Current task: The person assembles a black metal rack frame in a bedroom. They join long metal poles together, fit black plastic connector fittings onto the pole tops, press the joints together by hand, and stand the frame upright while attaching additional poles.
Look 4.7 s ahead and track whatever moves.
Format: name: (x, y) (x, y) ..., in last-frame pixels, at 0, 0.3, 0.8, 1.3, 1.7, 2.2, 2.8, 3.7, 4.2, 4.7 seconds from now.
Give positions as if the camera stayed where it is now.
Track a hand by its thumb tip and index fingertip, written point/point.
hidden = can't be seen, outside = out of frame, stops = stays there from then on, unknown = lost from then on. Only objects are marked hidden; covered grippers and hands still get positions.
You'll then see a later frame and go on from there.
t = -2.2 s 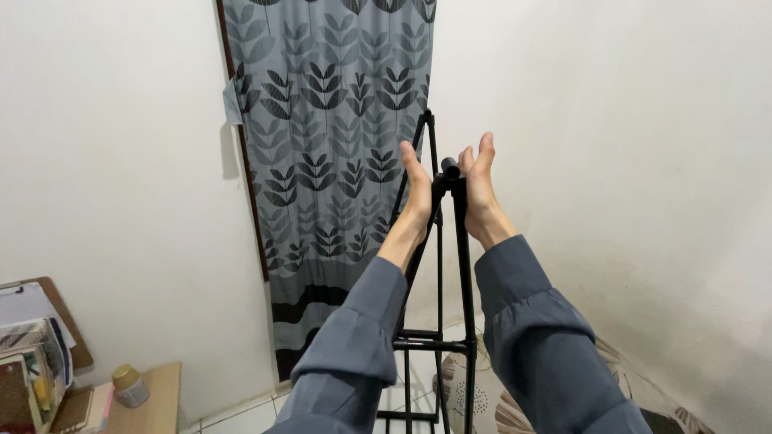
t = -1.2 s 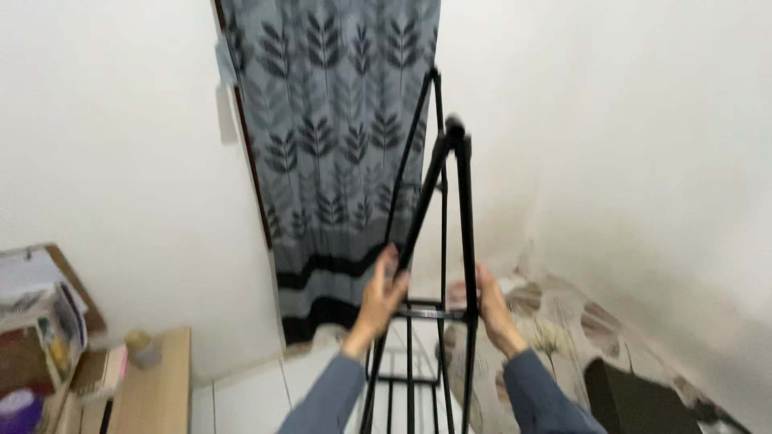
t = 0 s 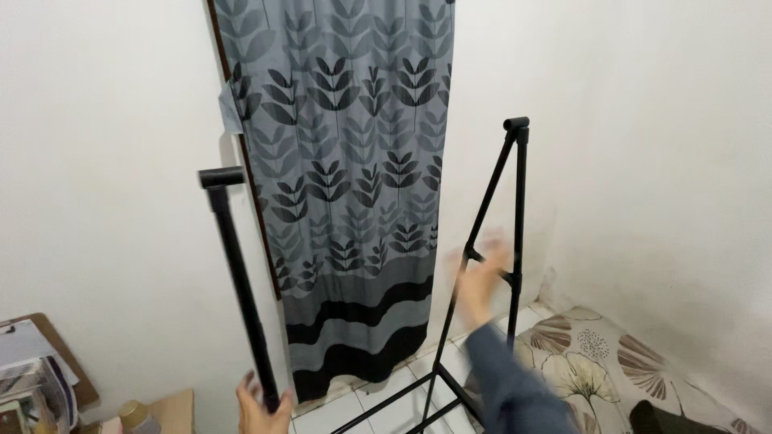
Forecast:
black metal rack frame: (386, 374) (401, 358) (441, 345) (408, 347) (442, 383) (454, 392) (409, 399) (426, 418) (430, 411) (421, 404)
left hand: (280, 382)/(259, 374) (291, 358)/(265, 364) (337, 251)/(311, 250) (463, 275)/(456, 272) (445, 307)/(435, 333) (384, 189)/(357, 166) (330, 369)/(316, 344) (358, 371)/(378, 366) (390, 356)/(394, 397) (421, 389)/(402, 393)
right hand: (432, 258)/(468, 231) (508, 275)/(515, 275) (522, 376)/(502, 365) (448, 416)/(431, 408) (533, 255)/(507, 227) (496, 146)/(430, 145) (456, 301)/(422, 291) (488, 311)/(434, 328) (452, 323)/(467, 339) (440, 341)/(441, 354)

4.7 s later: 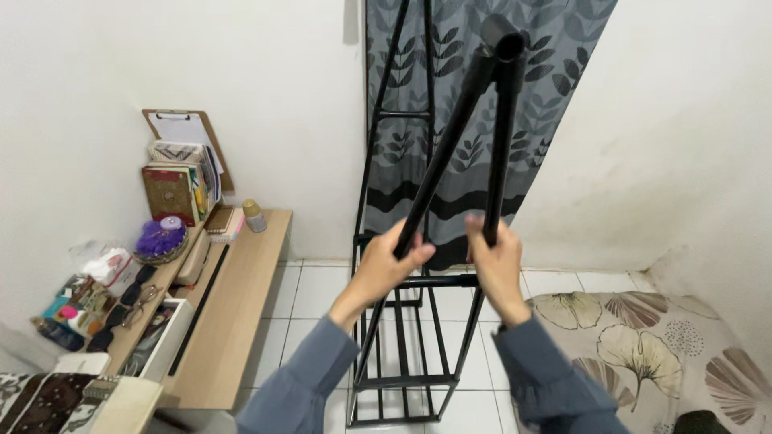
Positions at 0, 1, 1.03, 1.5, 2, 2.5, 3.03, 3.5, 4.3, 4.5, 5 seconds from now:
black metal rack frame: (425, 265) (425, 260) (423, 261) (433, 275) (461, 307) (472, 285) (469, 231) (433, 257) hidden hidden hidden
loose black metal pole: (199, 307) (199, 307) (199, 307) (199, 307) (199, 307) (199, 307) (199, 307) (199, 307) (199, 307) (199, 307) (236, 331)
left hand: (428, 251)/(413, 250) (413, 263)/(403, 270) (414, 263)/(405, 271) (443, 287)/(434, 285) (609, 308)/(557, 264) (376, 204)/(335, 175) (376, 181)/(367, 173) (379, 195)/(371, 189) (226, 346)/(203, 338) (234, 340)/(220, 331) (242, 347)/(234, 335)
right hand: (467, 224)/(466, 238) (419, 296)/(422, 281) (419, 297)/(422, 284) (487, 306)/(519, 277) (604, 224)/(609, 207) (581, 297)/(629, 289) (607, 227)/(622, 233) (547, 245)/(563, 248) (251, 284)/(243, 278) (242, 284)/(231, 280) (240, 289)/(232, 288)

